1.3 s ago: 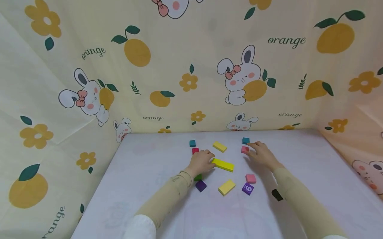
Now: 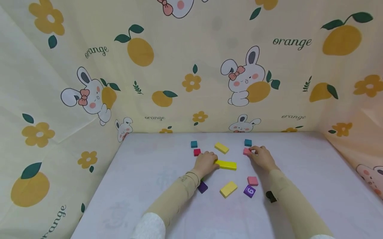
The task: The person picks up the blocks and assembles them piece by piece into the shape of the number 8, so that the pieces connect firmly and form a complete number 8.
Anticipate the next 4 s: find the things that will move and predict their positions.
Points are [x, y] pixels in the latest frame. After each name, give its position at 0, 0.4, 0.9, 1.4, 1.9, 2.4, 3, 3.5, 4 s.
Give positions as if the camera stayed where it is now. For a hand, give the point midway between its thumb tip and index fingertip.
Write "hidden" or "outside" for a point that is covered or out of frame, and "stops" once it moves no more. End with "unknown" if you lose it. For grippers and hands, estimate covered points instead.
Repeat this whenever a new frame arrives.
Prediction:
pink square block: [247, 151] [247, 152] [240, 155] stops
right hand: [252, 151] [252, 152] [245, 155] [243, 156] [243, 156] [243, 155] [253, 164] [258, 180] [256, 178]

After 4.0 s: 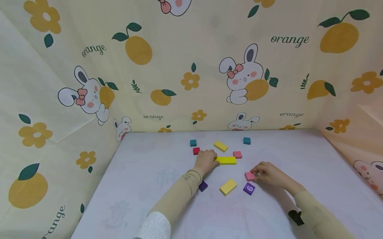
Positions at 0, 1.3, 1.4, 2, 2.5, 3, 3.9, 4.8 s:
pink square block: [250, 176] [241, 166] stops
red square block: [196, 151] [196, 151] [196, 151] [196, 151] [196, 151] [197, 151] [197, 151] [208, 154]
left hand: [222, 161] [222, 161] [222, 161] [222, 160] [221, 159] [208, 153] [199, 151] [209, 154]
right hand: [255, 176] [246, 166] stops

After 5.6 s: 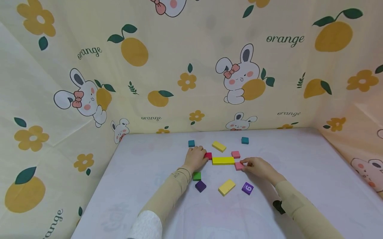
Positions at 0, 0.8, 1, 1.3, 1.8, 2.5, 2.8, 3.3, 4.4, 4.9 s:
green square block: [197, 176] [197, 176] [197, 176] [197, 176] [197, 176] [198, 175] [200, 174] [206, 171] [210, 167] [210, 167]
left hand: [210, 156] [211, 156] [210, 158] [205, 164] [201, 174] [200, 176] [203, 175] [208, 172] [213, 169] [212, 169]

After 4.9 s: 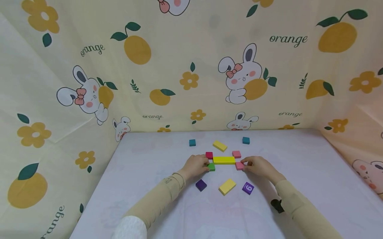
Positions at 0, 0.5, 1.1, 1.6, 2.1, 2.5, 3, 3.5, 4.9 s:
purple block with white 6: [248, 188] [248, 188] [248, 188] [248, 188] [249, 188] [249, 188] [247, 181] [243, 175] [242, 176]
right hand: [245, 166] [245, 166] [245, 168] [251, 182] [252, 189] [254, 188] [253, 182] [249, 176] [247, 178]

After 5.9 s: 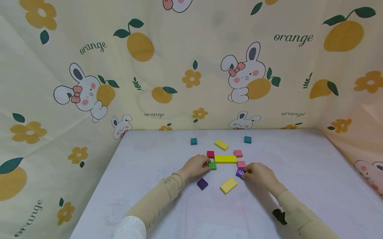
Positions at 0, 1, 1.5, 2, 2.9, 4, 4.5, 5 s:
dark purple square block: [202, 184] [203, 184] [203, 184] [208, 181] [211, 180] [216, 175] stops
left hand: [214, 166] [208, 182] [206, 183] [210, 181] [213, 181] [217, 178] stops

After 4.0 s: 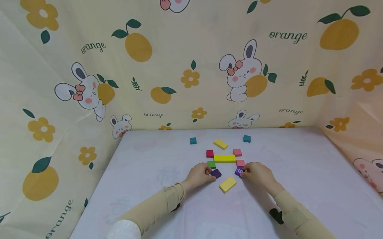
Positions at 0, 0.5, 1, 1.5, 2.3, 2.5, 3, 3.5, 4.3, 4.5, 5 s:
right hand: [245, 174] [246, 173] [244, 174] [244, 175] [240, 176] [235, 181] [232, 182] [232, 179] stops

